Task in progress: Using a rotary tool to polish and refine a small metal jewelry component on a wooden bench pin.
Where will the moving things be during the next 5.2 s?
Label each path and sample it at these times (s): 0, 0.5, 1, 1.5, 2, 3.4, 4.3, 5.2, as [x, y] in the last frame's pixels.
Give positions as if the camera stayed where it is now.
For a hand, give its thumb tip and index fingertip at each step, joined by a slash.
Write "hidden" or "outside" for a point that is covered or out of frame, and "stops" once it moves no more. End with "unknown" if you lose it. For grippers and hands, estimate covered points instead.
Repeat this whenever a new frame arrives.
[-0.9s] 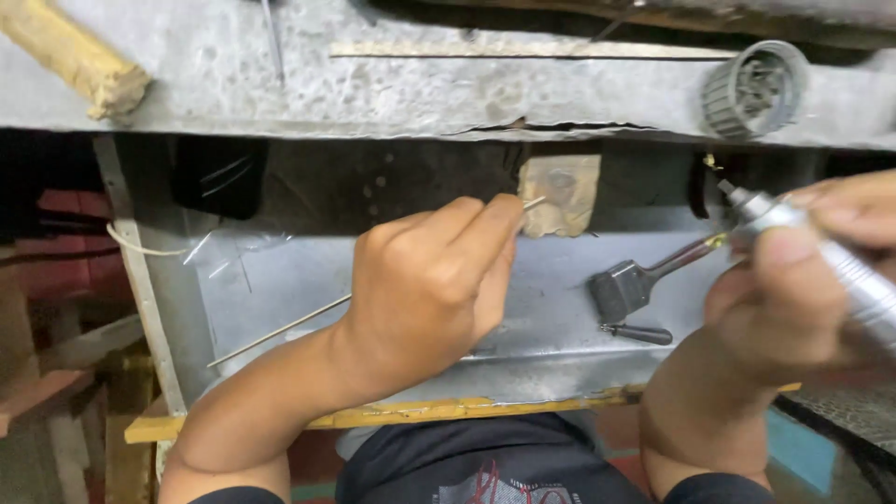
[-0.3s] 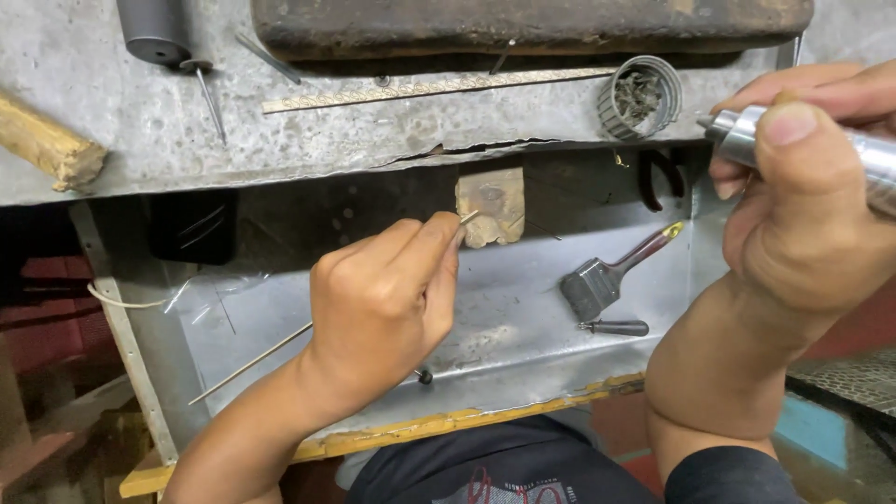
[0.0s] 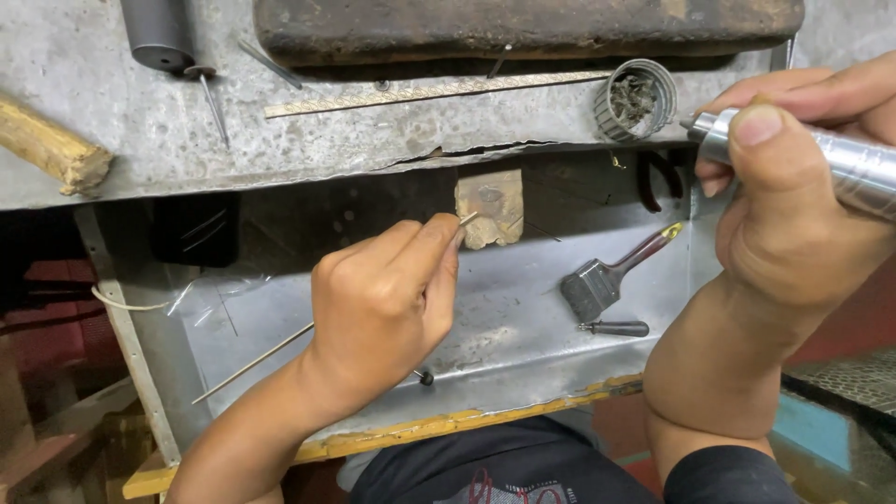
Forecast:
silver rotary tool handpiece: [832, 164] [822, 142] [803, 81] [749, 261] [546, 314] [542, 306] stops
long thin metal wire: [298, 333] [287, 330] [291, 331] [291, 325] [284, 321] [297, 328] stops
left hand: [440, 234]/[452, 238] [447, 232]/[454, 236] [446, 233]/[455, 235] [449, 232]/[458, 231] [445, 231]/[455, 236] [430, 245]/[453, 222] [428, 252]/[452, 230] [426, 252]/[451, 232]
right hand: [760, 109]/[791, 119] [745, 81]/[757, 85] [673, 36]/[719, 63] [659, 241]/[723, 176] [472, 267]/[515, 254] [472, 271]/[518, 256] [471, 271]/[523, 258] [481, 254]/[520, 253]

